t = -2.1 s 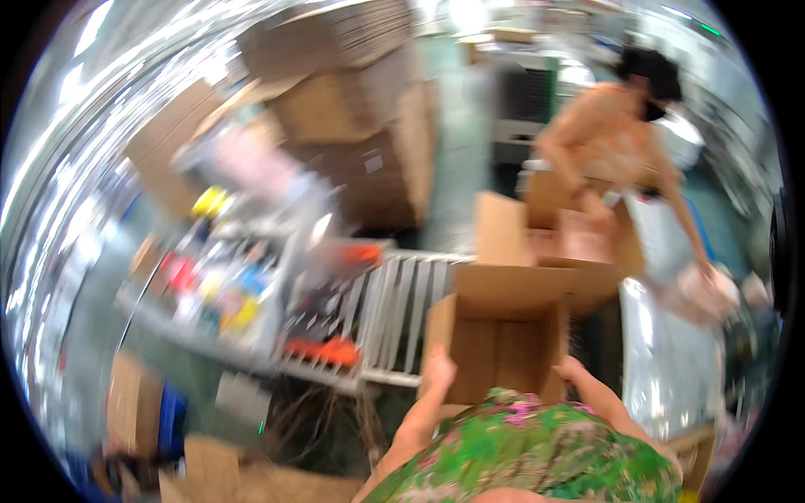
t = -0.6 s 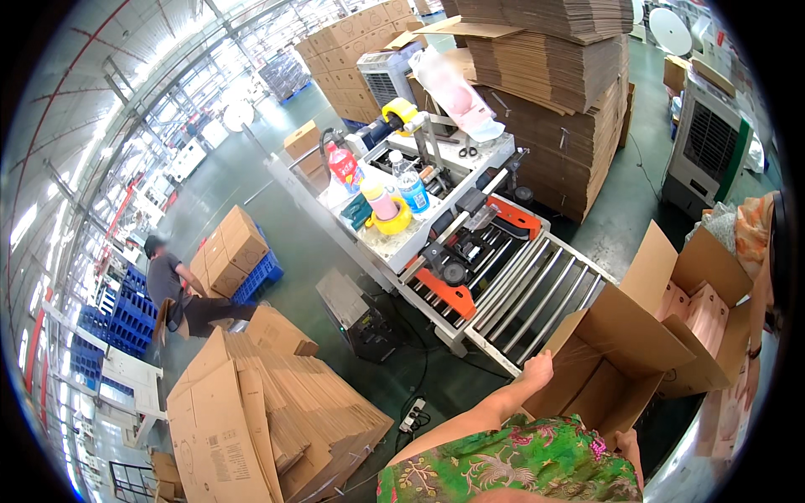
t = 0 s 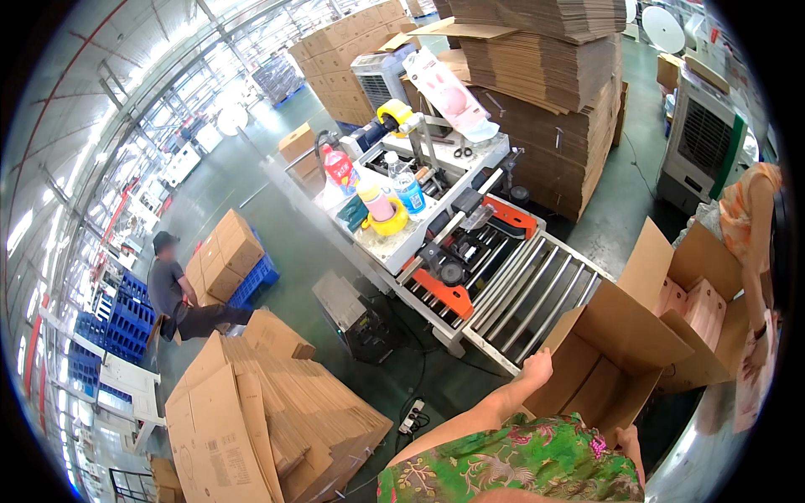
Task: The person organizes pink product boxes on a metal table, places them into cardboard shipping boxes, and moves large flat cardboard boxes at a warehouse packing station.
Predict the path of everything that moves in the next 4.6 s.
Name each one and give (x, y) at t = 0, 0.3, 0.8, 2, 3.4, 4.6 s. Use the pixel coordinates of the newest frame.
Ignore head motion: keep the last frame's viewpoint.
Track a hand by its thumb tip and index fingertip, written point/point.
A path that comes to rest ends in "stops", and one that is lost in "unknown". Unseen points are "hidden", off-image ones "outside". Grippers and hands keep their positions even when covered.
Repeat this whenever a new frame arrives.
open cardboard shipping box: (601, 368) (598, 366) (604, 364) (603, 366) (597, 421) (564, 431)
left hand: (545, 359)/(544, 356) (542, 358)/(541, 355) (543, 358)/(542, 354) (546, 355)/(542, 355) (561, 390)/(568, 377) (496, 434)/(501, 418)
right hand: (617, 430)/(620, 424) (615, 428)/(618, 421) (615, 428)/(619, 423) (615, 428)/(619, 424) (601, 476)/(609, 470) (591, 479)/(603, 461)

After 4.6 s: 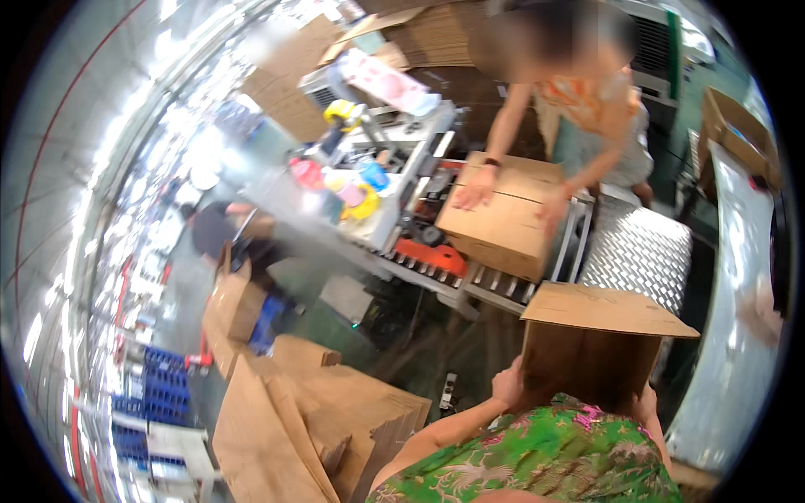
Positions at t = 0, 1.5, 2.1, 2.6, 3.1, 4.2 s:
open cardboard shipping box: (591, 352) (595, 294) (599, 284) (606, 288) stops
pink product box: (760, 314) (760, 314) hidden (761, 271) (748, 270) (737, 262)
pink product box: hidden hidden hidden hidden (762, 264) (756, 285)
left hand: (521, 370)/(520, 352) (557, 289)/(552, 274) (558, 278)/(557, 253) (726, 306)/(741, 269) (725, 311)/(738, 267) (731, 290)/(722, 247)
right hand: (634, 391)/(640, 369) (659, 329)/(656, 332) (757, 292)/(761, 262) (747, 269)/(750, 241) (765, 289)/(774, 256) (759, 327)/(748, 309)

